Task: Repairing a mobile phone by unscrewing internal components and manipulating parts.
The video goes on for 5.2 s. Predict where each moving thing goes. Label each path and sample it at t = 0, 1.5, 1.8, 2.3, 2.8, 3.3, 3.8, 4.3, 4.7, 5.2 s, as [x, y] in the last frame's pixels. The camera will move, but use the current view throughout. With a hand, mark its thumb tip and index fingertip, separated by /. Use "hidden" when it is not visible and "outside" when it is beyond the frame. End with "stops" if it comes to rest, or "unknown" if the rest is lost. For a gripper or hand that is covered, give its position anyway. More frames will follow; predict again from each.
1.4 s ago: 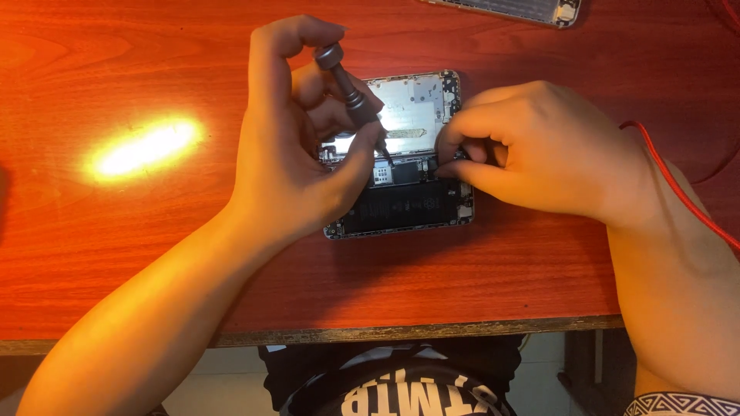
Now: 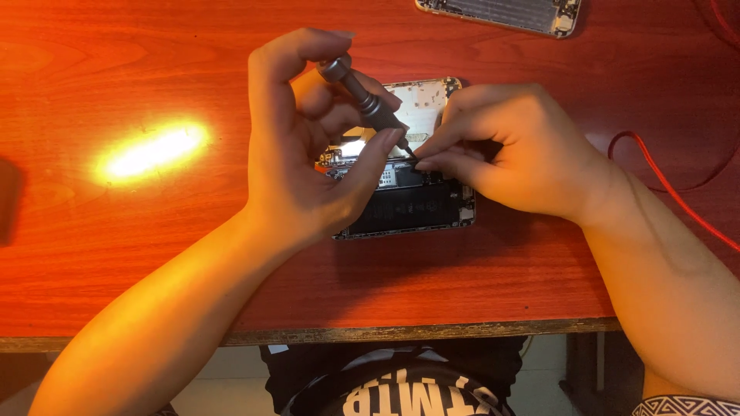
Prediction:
gray metal precision screwdriver: [368, 104] [390, 123] [392, 119] [370, 103] [370, 104] [361, 97] [350, 90] [350, 89] [354, 93] [332, 84]
left hand: [394, 136]/[340, 52] [403, 148]/[375, 79] [404, 144]/[381, 68] [397, 132]/[346, 47] [397, 133]/[339, 46] [391, 125]/[325, 42] [384, 116]/[305, 32] [383, 116]/[304, 35] [388, 120]/[307, 41] [366, 110]/[287, 28]
right hand: [424, 162]/[420, 162] [424, 159]/[426, 156] [424, 158]/[427, 157] [431, 143]/[435, 145] [428, 144]/[433, 153] [434, 129]/[438, 132] [421, 162]/[422, 157] [417, 154]/[423, 147] [416, 154]/[423, 153] [439, 136]/[444, 131]

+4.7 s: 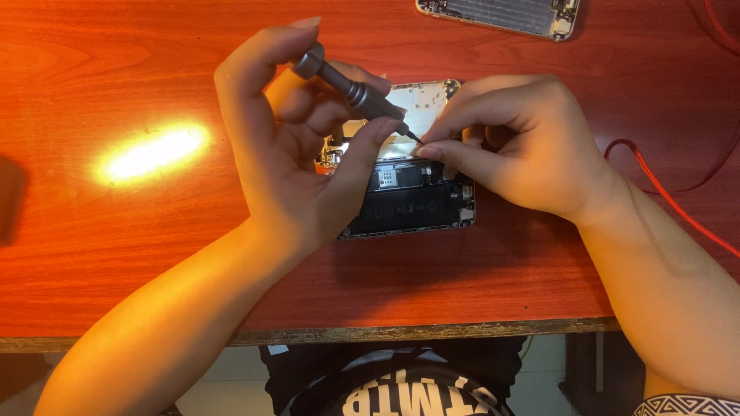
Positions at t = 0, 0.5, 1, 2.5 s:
gray metal precision screwdriver: [356, 94] [334, 84] [384, 126] hidden
left hand: [389, 120]/[310, 42] [367, 110]/[291, 29] [398, 152]/[380, 76] [416, 165]/[414, 142]
right hand: [416, 154]/[424, 154] [439, 137]/[444, 132] [457, 128]/[468, 122] [450, 170]/[459, 168]

